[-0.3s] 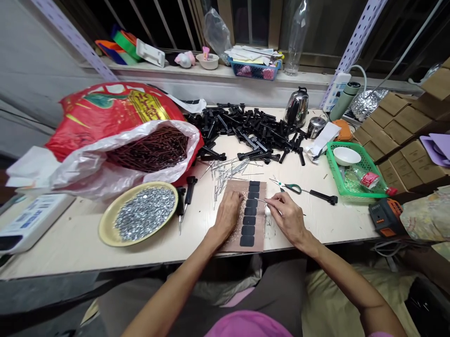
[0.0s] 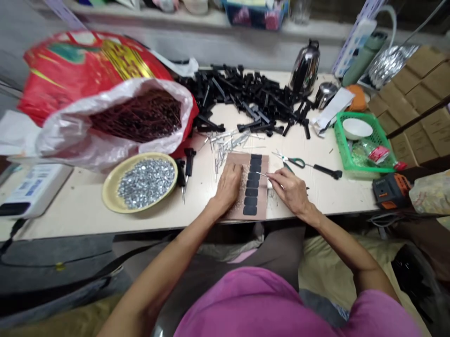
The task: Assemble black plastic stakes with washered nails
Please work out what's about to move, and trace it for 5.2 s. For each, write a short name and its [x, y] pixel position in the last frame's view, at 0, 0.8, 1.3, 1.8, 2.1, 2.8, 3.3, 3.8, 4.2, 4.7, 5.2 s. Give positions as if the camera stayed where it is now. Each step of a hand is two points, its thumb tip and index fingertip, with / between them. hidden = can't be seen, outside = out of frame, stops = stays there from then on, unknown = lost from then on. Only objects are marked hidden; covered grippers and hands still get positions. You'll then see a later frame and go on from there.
black plastic stake with nail: [274, 179] [263, 196] [262, 194] [262, 194] [264, 195] [266, 198] [265, 194] [265, 196] [266, 195] [262, 194] [261, 192]
left hand: [235, 176]/[242, 178] [240, 188]/[236, 186] [238, 186]/[235, 186] [238, 185]/[235, 186] [239, 188]/[236, 188] [241, 190]/[240, 191] [239, 186]/[238, 190] [238, 185]/[237, 189] [240, 186]/[240, 191] [238, 185]/[238, 189] [238, 185]/[240, 185]
right hand: [269, 183]/[261, 180] [257, 196]/[244, 190] [255, 195]/[242, 190] [255, 194]/[244, 189] [253, 195]/[246, 191] [251, 193]/[251, 196] [249, 191]/[250, 195] [248, 191]/[248, 195] [247, 190]/[251, 194] [246, 190]/[249, 195] [249, 189]/[246, 192]

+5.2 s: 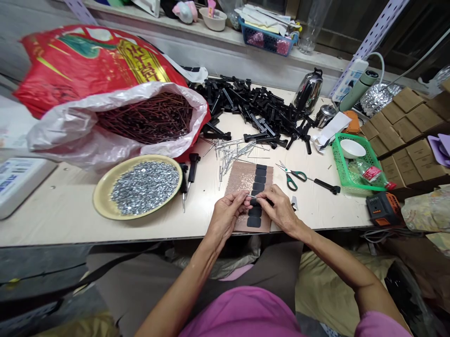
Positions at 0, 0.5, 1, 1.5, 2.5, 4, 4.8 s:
black plastic stake with nail: [269, 201] [282, 180] [293, 185] [285, 194] [289, 203] [282, 185] [249, 218]
left hand: [249, 193]/[248, 193] [243, 196]/[245, 184] [240, 197]/[243, 183] [239, 197]/[242, 182] [240, 197]/[242, 183] [275, 185]/[271, 191] [272, 181]/[266, 188]
right hand: [258, 198]/[254, 200] [270, 172]/[269, 175] [265, 192]/[261, 196] [258, 201]/[255, 202] [267, 204]/[263, 207] [276, 183]/[271, 182] [288, 178]/[280, 178]

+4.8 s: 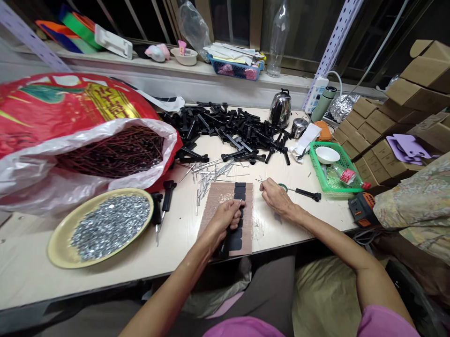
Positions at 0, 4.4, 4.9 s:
black plastic stake with nail: [226, 240] hidden [107, 219]

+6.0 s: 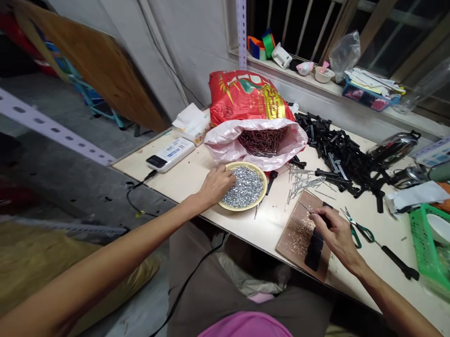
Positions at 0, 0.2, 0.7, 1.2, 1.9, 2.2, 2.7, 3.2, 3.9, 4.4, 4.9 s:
black plastic stake with nail: [324, 219] [327, 222] [277, 194] [268, 188] [306, 202] [299, 201] [287, 197] [269, 184] [266, 187] [267, 187] [270, 190]
left hand: [234, 182]/[232, 186] [235, 183]/[233, 187] [242, 182]/[236, 179] [239, 176]/[232, 180] [237, 185]/[241, 185] [245, 183]/[245, 184] [244, 180]/[243, 184] [251, 174]/[244, 173] [248, 175]/[243, 175] [250, 178]/[246, 177] [253, 179]/[248, 178]
right hand: [314, 214]/[311, 218] [316, 214]/[312, 218] [269, 193]/[264, 194] [260, 184]/[255, 183] [300, 198]/[294, 199] [293, 197]/[287, 200] [281, 193]/[275, 194] [264, 180]/[260, 180] [259, 182]/[258, 184] stops

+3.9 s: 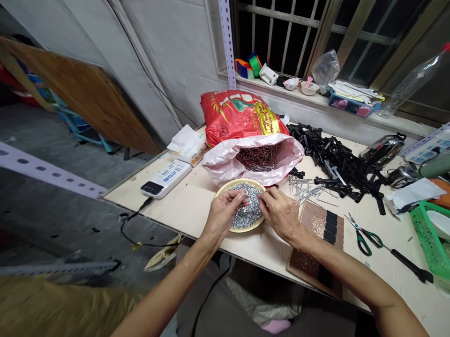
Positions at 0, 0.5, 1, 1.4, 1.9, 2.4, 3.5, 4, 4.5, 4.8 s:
black plastic stake with nail: [267, 202] [269, 202] [272, 206] [281, 208] stops
left hand: [250, 193]/[243, 193] [251, 197]/[246, 195] [255, 197]/[248, 196] [253, 195]/[248, 195] [252, 196]/[248, 195] [252, 198]/[251, 197] [259, 203]/[251, 209] stops

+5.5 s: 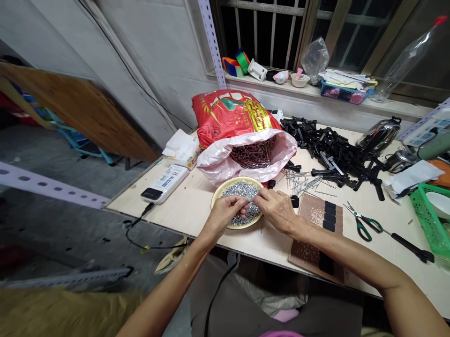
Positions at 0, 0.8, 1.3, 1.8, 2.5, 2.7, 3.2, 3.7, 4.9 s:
black plastic stake with nail: [280, 201] [276, 203] [348, 222] [331, 252] [341, 219] [342, 223] [345, 228] [351, 241] [341, 232]
right hand: [256, 198]/[256, 201] [269, 200]/[268, 202] [346, 219]/[344, 220] [336, 236]/[333, 239] [342, 211]/[338, 215] [340, 228]/[336, 232] [340, 222]/[338, 227] [346, 235]/[341, 236] [340, 229]/[331, 226]

